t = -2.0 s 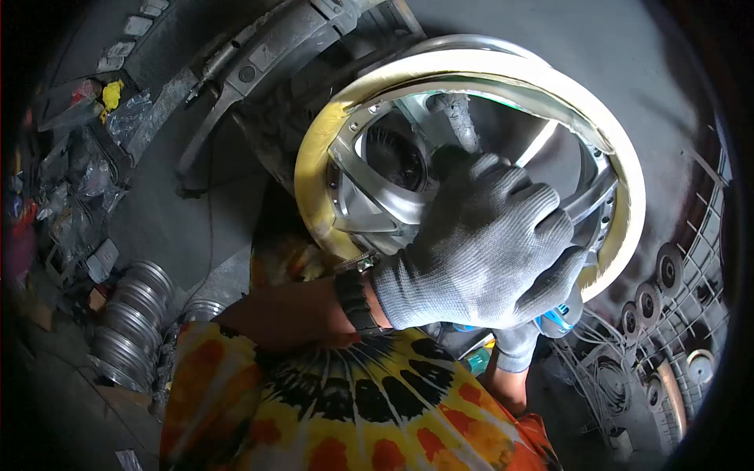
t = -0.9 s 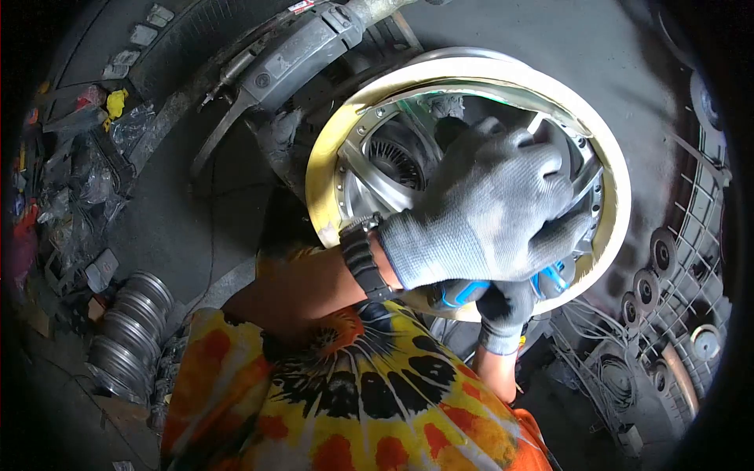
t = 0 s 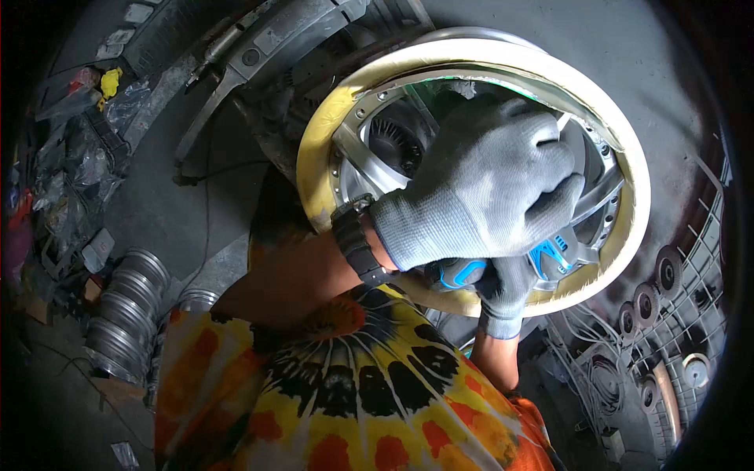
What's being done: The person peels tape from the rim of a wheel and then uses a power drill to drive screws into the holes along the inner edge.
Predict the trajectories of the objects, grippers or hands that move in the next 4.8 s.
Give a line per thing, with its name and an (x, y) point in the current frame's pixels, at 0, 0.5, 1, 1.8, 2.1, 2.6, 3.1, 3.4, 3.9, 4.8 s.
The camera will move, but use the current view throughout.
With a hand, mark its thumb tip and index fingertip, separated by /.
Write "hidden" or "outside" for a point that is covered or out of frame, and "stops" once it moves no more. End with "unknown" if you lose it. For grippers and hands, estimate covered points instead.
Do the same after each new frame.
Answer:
blue cordless drill: (538, 252) (528, 325) (539, 292) (536, 237) (541, 240) (541, 241) (540, 236) (543, 239) (537, 233) (544, 240)
left hand: (567, 188)/(550, 174) (568, 276)/(553, 260) (584, 239)/(557, 231) (567, 166)/(545, 162) (570, 165)/(550, 162) (568, 168)/(557, 151) (569, 160)/(547, 161) (569, 163)/(552, 160) (564, 165)/(550, 157) (572, 162)/(551, 165)
right hand: (471, 241)/(487, 211) (480, 296)/(506, 275) (464, 277)/(475, 259) (467, 234)/(482, 202) (473, 237)/(485, 211) (471, 239)/(488, 209) (464, 232)/(488, 196) (477, 232)/(494, 202) (461, 236)/(474, 201) (477, 228)/(500, 196)

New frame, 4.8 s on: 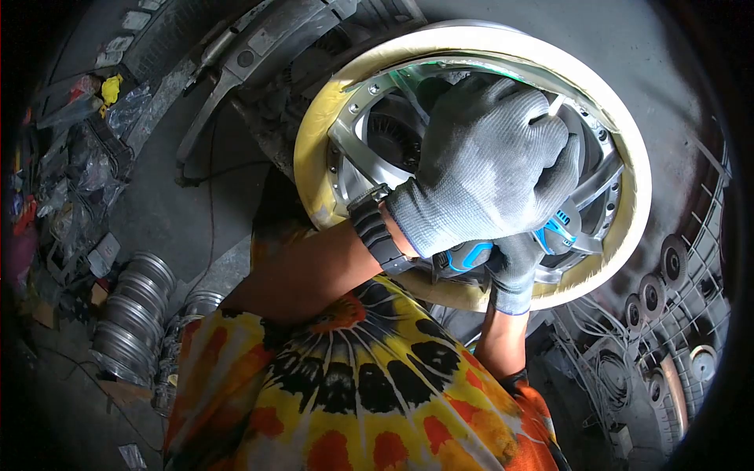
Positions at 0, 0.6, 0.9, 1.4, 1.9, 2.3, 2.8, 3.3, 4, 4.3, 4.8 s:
blue cordless drill: (543, 228) (546, 225) (537, 220) (545, 229) (543, 228) (545, 228) (539, 222) (532, 223) (521, 236) (524, 236) (518, 242)
left hand: (566, 146)/(544, 150) (566, 141)/(546, 145) (557, 155)/(544, 143) (557, 160)/(545, 146) (564, 148)/(541, 154) (565, 146)/(544, 153) (556, 151)/(542, 144) (554, 160)/(536, 156) (552, 163)/(528, 165) (559, 162)/(531, 163) (556, 170)/(531, 164)
right hand: (476, 220)/(499, 186) (480, 218)/(498, 185) (467, 223)/(484, 188) (465, 228)/(492, 189) (468, 228)/(487, 193) (469, 224)/(497, 188) (468, 221)/(490, 186) (461, 225)/(471, 193) stops

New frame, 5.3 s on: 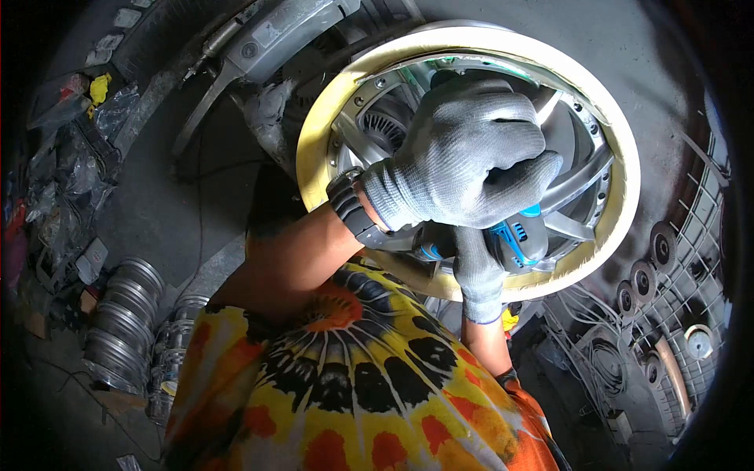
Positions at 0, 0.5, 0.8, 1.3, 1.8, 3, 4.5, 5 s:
blue cordless drill: (509, 228) (504, 222) (475, 178) (489, 177) (500, 183) (466, 212) (469, 206) (477, 201)
silver alloy wheel with taped rim: (468, 167) (468, 167) (472, 169) (471, 170) (472, 169) (465, 187) (464, 181) (464, 180)
left hand: (546, 165)/(512, 160) (515, 152)/(511, 135) (357, 90)/(342, 43) (360, 99)/(332, 97) (361, 104)/(341, 105) (380, 106)/(388, 65) (387, 105)/(361, 107) (385, 105)/(363, 105)
right hand: (439, 217)/(479, 174) (439, 213)/(471, 174) (432, 213)/(454, 177) (435, 203)/(468, 171) (444, 208)/(480, 174) (415, 246)/(432, 215) (411, 244)/(428, 221) (417, 243)/(424, 226)

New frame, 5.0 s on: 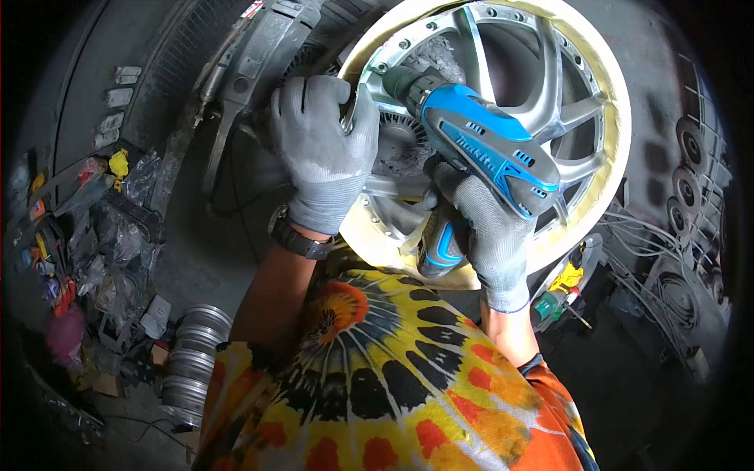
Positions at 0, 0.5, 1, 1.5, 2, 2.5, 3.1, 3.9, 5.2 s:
blue cordless drill: (481, 144) (478, 144) (477, 147) (535, 182) (542, 212) (495, 165) (481, 143) (487, 139) (466, 148)
silver alloy wheel with taped rim: (481, 139) (479, 141) (482, 143) (490, 148) (495, 154) (492, 148) (490, 143) (491, 143) (489, 137)
right hand: (438, 202)/(439, 183) (448, 177)/(452, 157) (444, 185)/(453, 151) (503, 207)/(497, 177) (511, 234)/(513, 202) (470, 200)/(462, 165) (453, 159)/(462, 112) (461, 148)/(462, 110) (432, 168)/(452, 130)

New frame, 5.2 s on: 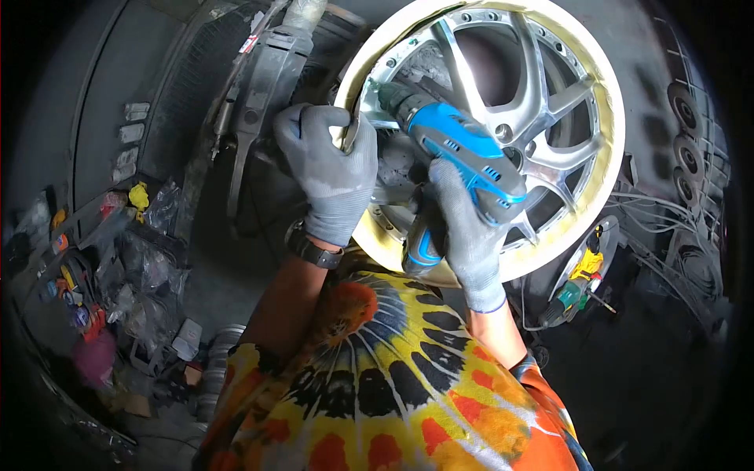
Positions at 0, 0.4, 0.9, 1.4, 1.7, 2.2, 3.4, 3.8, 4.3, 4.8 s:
blue cordless drill: (457, 153) (442, 160) (442, 153) (439, 152) (445, 143) (476, 148) (463, 115) stops
silver alloy wheel with taped rim: (479, 139) (480, 139) (483, 140) (481, 140) (479, 140) (497, 135) (495, 128) stops
left hand: (359, 117)/(343, 116) (362, 115)/(343, 114) (360, 111)/(341, 115) (362, 112)/(341, 114) (362, 111)/(341, 114) (369, 103)/(355, 69) (412, 41)/(395, 27) stops
right hand: (427, 176)/(443, 138) (407, 176)/(443, 131) (397, 169)/(446, 125) (398, 159)/(451, 118) (402, 153)/(447, 114) (434, 156)/(459, 119) (414, 123)/(494, 76) (420, 120)/(498, 74) (419, 123)/(492, 79) (414, 126)/(489, 80)

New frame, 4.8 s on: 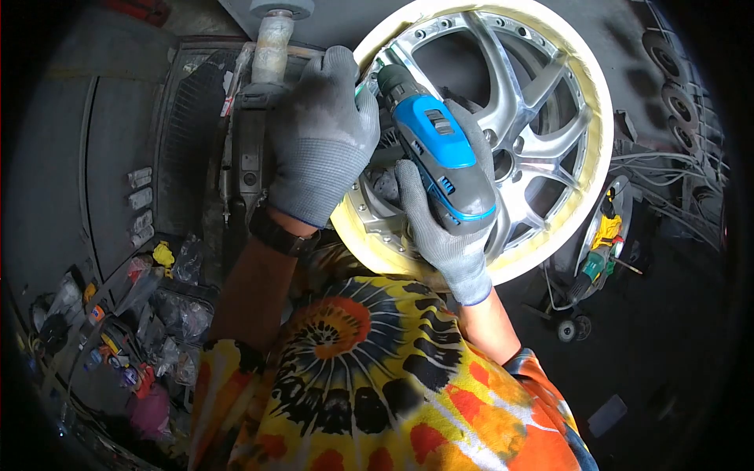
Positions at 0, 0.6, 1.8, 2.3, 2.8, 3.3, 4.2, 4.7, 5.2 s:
blue cordless drill: (438, 150) (436, 155) (458, 137) (442, 144) (430, 155) (436, 154) (432, 159) (432, 162) (421, 173)
left hand: (370, 84)/(349, 73) (370, 84)/(348, 74) (369, 88)/(349, 72) (367, 90)/(349, 73) (369, 87)/(350, 74) (368, 87)/(349, 74) (365, 90)/(348, 73) (351, 100)/(342, 89) (349, 97)/(338, 87)
right hand: (392, 173)/(451, 109) (393, 182)/(450, 116) (417, 156)/(461, 100) (403, 164)/(449, 107) (395, 171)/(438, 115) (396, 171)/(451, 112) (393, 178)/(441, 125) (390, 179)/(437, 126) (387, 184)/(432, 129)

